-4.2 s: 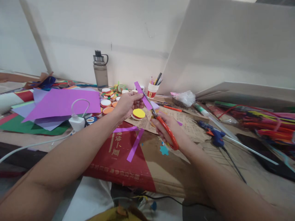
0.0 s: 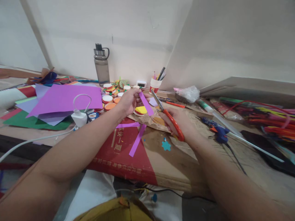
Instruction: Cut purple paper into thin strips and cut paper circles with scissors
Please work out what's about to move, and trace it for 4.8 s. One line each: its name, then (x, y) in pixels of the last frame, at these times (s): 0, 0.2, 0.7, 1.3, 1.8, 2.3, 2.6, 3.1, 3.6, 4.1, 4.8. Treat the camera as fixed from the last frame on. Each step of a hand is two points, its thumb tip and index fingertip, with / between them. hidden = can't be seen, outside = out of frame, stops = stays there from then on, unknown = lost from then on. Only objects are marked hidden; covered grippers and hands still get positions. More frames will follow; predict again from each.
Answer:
red and yellow scissors: (167, 115) (174, 113) (178, 117) (173, 124) stops
purple paper strip: (146, 103) (135, 102) (136, 104) (137, 100) (138, 100) (138, 100) (140, 100) (148, 116) (149, 117) (155, 111) (146, 105)
purple paper strip: (137, 141) (137, 141) (137, 141) (137, 141) (137, 141) (137, 141) (140, 141) (148, 123) (148, 121) (155, 112) (146, 106)
left hand: (142, 91)/(142, 92) (140, 88)/(139, 90) (148, 90)/(145, 95) (144, 89)/(145, 92) (144, 95)/(146, 96) (147, 96)/(150, 98) (151, 98)/(151, 102) (162, 105)/(162, 114) (166, 116)/(165, 119) (164, 113)/(165, 117) (156, 105)/(157, 108)
right hand: (158, 114)/(162, 118) (169, 110)/(167, 113) (175, 114)/(180, 116) (154, 119)/(155, 119) (160, 120)/(162, 123) (148, 121)/(147, 121) (147, 126)/(146, 127) (159, 111)/(160, 114) (160, 108)/(160, 109) (166, 103)/(164, 108) (170, 102)/(168, 105)

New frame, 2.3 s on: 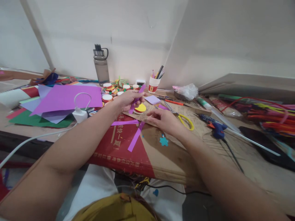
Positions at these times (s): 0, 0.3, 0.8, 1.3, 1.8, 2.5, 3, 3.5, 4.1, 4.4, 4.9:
purple paper strip: (137, 99) (139, 99) (146, 114) (148, 114) (154, 109) (145, 103) (138, 116) (124, 120) (130, 122) stops
purple paper strip: (136, 137) (138, 137) (146, 120) (145, 118) (153, 110) (144, 104) (139, 117) (126, 121) (131, 123) stops
wider purple paper strip: (163, 107) (163, 107) (163, 107) (163, 107) (163, 107) (163, 107) (161, 107) (161, 107) (158, 106) (157, 100) (157, 78)
left hand: (145, 94)/(147, 96) (149, 96)/(148, 99) (159, 102)/(159, 111) (162, 112)/(162, 116) (161, 110)/(162, 113) (153, 102)/(154, 105) (134, 117)/(135, 117) (129, 122)/(130, 121) (145, 99)/(142, 102) (146, 101)/(145, 105) (148, 91)/(150, 100)
right hand: (146, 118)/(145, 118) (145, 123)/(144, 124) (157, 108)/(157, 111) (157, 105)/(157, 106) (163, 100)/(161, 105) (167, 99)/(165, 103) (164, 108)/(164, 110) (166, 107)/(166, 108) (159, 105)/(161, 105) (159, 102)/(159, 103) (165, 79)/(164, 78)

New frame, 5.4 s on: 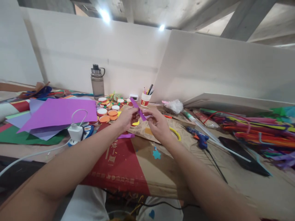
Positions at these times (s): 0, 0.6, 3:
wider purple paper strip: (138, 109) (141, 112) (157, 141)
blue hot glue gun: (200, 138) (200, 138) (183, 125)
left hand: (140, 109)/(139, 111) (144, 113)/(142, 117) (152, 139)/(157, 139)
right hand: (149, 118)/(142, 113) (144, 117)/(145, 118) (183, 126)/(184, 127)

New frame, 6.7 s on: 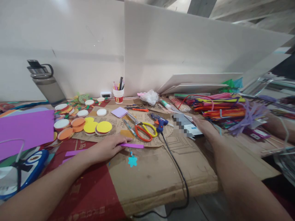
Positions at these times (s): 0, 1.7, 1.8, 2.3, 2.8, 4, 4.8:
red and yellow scissors: (142, 128) (142, 128) (142, 128) (142, 128) (142, 128) (133, 125) (124, 141)
wider purple paper strip: (131, 145) (104, 118) (103, 118) (103, 125) (113, 126) (93, 111) (92, 110)
black smartphone: (188, 125) (186, 133) stops
left hand: (126, 146)/(131, 144) (108, 119)/(109, 119) (107, 118)/(109, 117) (110, 128)/(112, 126) (116, 125)/(116, 123) (100, 114)/(97, 113) (97, 112)/(94, 114)
right hand: (193, 117)/(191, 122) (176, 117)/(178, 115) (159, 119)/(159, 117) (107, 130)/(105, 141) (116, 130)/(120, 135) (128, 131)/(126, 114) (115, 145)/(121, 145)

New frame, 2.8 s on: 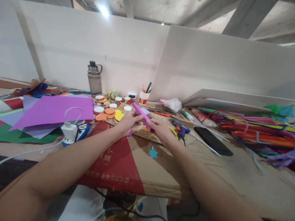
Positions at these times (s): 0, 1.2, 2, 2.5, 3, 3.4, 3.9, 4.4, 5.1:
red and yellow scissors: (172, 131) (160, 120) (152, 129) (153, 130) (152, 130) (152, 130) (152, 131) (150, 131) (149, 131)
wider purple paper strip: (142, 116) (130, 100) (129, 99) (131, 101) stops
left hand: (147, 115)/(145, 115) (134, 104)/(132, 102) (132, 102)/(130, 103) (136, 103)/(132, 104) (136, 103)/(131, 105) (136, 103)/(132, 104) (136, 104)/(132, 105) (136, 104)/(132, 104) (137, 105)/(134, 105)
right hand: (146, 120)/(146, 126) (154, 124)/(154, 109) (145, 129)/(149, 132) (145, 129)/(144, 129) (144, 129)/(149, 133) (144, 129)/(149, 133) (143, 128)/(149, 133) (144, 129)/(148, 133) (142, 128)/(143, 130)

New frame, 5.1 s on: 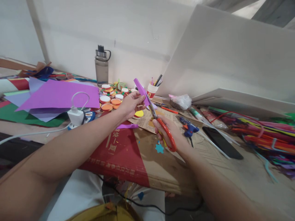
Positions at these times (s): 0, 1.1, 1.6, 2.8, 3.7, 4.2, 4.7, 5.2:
wider purple paper strip: (142, 92) (144, 94) (144, 94) (145, 97) (146, 98) (144, 100) (148, 102) (148, 102)

